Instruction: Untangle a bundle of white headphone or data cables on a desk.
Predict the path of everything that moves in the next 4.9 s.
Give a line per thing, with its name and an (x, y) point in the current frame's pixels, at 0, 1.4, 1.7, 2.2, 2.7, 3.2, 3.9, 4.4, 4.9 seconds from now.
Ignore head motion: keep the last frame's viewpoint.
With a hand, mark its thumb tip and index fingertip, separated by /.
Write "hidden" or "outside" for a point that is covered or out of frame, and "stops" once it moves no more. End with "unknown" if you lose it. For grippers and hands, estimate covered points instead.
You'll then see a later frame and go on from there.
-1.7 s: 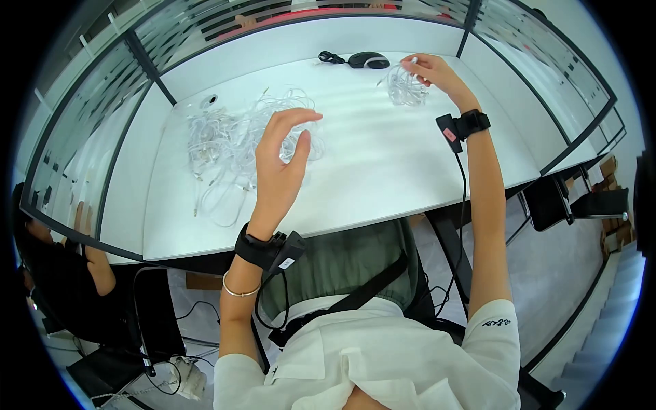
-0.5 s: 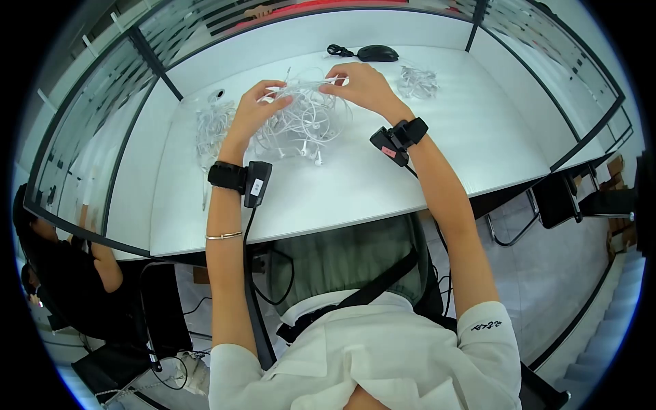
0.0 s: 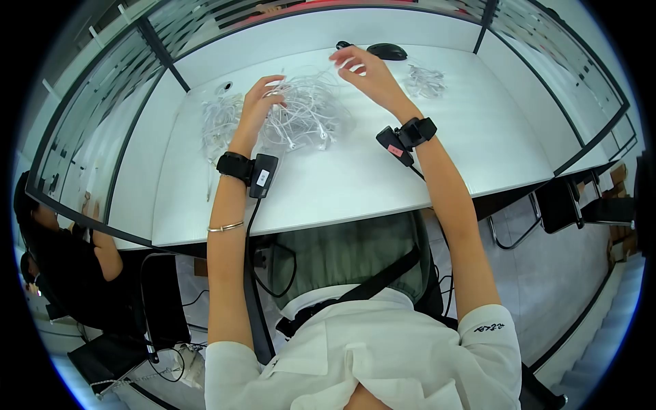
large tangled bundle of white earphone cables: (302, 115) (302, 96) (332, 75) (335, 86) (334, 94) (330, 74) (341, 99) (345, 116) (343, 112)
left hand: (281, 98)/(284, 79) (283, 72)/(299, 82) (293, 74)/(304, 77) (306, 93)/(311, 83) (306, 99)/(311, 90) (306, 95)/(313, 92) (309, 102)/(316, 96) (307, 107)/(316, 97) (308, 103)/(311, 94)
right hand: (338, 73)/(333, 64) (316, 127)/(308, 79) (350, 79)/(350, 73) (351, 90)/(350, 86) (355, 82)/(352, 89) (363, 67)/(354, 78) (369, 96)/(384, 107) (376, 100)/(389, 108) (379, 86)/(377, 95)

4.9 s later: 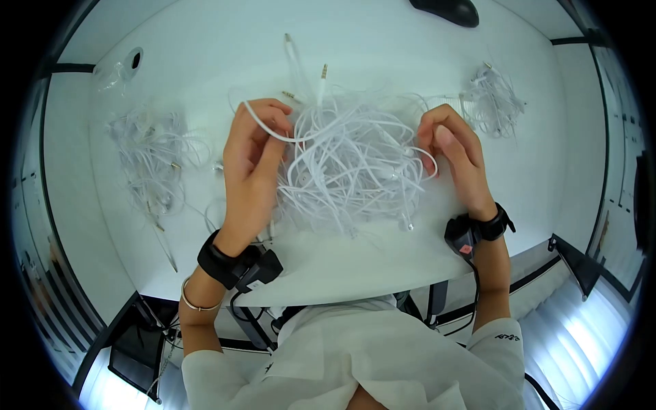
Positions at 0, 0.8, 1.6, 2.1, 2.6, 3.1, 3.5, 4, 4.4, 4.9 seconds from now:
large tangled bundle of white earphone cables: (351, 164) (349, 325) outside stops
left hand: (283, 137)/(289, 122) (315, 199)/(294, 138) (185, 183)/(149, 141) (230, 277)/(231, 287) (359, 334)/(421, 374) (367, 291)/(416, 332) (276, 149)/(368, 199) (267, 116)/(355, 152) (270, 121)/(356, 155) (261, 166)/(256, 126)
right hand: (433, 131)/(421, 138) (384, 179)/(390, 126) (511, 131)/(490, 100) (330, 327)/(276, 344) (327, 407)/outside (311, 339)/(276, 357) (262, 199)/(207, 222) (257, 171)/(207, 186) (260, 175)/(207, 186) (338, 184)/(321, 128)

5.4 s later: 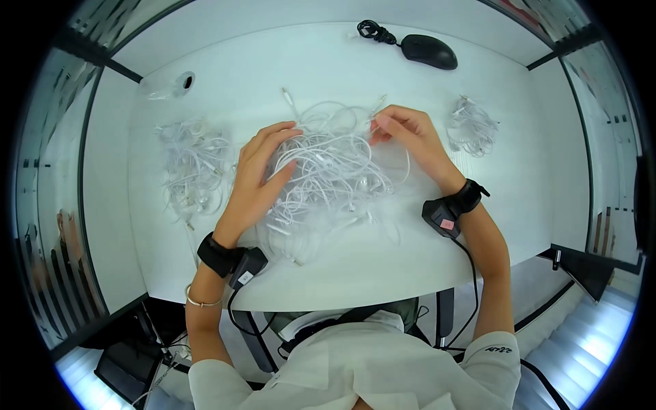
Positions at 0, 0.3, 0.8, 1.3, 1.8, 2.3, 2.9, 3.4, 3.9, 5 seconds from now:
large tangled bundle of white earphone cables: (326, 174) (323, 161) (325, 166) (323, 169) (319, 169) (325, 166) (337, 174) hidden hidden (416, 60)
left hand: (291, 164)/(299, 134) (292, 166)/(298, 131) (287, 176)/(292, 149) (277, 168)/(282, 158) (249, 165)/(257, 168) (237, 166)/(244, 173) (240, 157)/(248, 157) (310, 61)/(325, 59) (347, 62)/(331, 75) (310, 64)/(320, 6)
right hand: (386, 119)/(375, 127) (425, 89)/(411, 102) (449, 89)/(433, 87) (543, 88)/(527, 70) (575, 98)/(567, 76) (543, 83)/(529, 71) (393, 129)/(396, 123) (361, 30)/(359, 42) outside outside

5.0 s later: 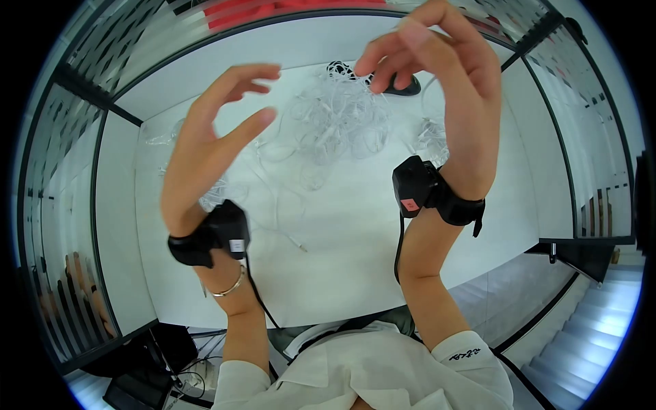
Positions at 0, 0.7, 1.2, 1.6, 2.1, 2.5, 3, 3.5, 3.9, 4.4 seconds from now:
large tangled bundle of white earphone cables: (338, 118) (277, 142) (267, 157) (287, 127) (297, 130) (305, 126) (318, 141) (323, 127) (343, 110) (332, 111)
left hand: (278, 123)/(281, 75) (137, 71)/(173, 112) (114, 97)/(175, 114) (173, 75)/(182, 60) (228, 96)/(228, 74) (225, 100)/(233, 76) (281, 102)/(285, 82) (287, 110)/(290, 86) (231, 89)/(226, 87) (225, 108)/(233, 109)
right hand: (422, 20)/(393, 31) (292, 97)/(290, 91) (261, 119)/(254, 108) (284, 90)/(300, 80) (311, 89)/(315, 82) (324, 83)/(337, 73) (321, 94)/(331, 86) (333, 49)/(342, 38) (447, 4)/(436, 5) (402, 7)/(393, 37)

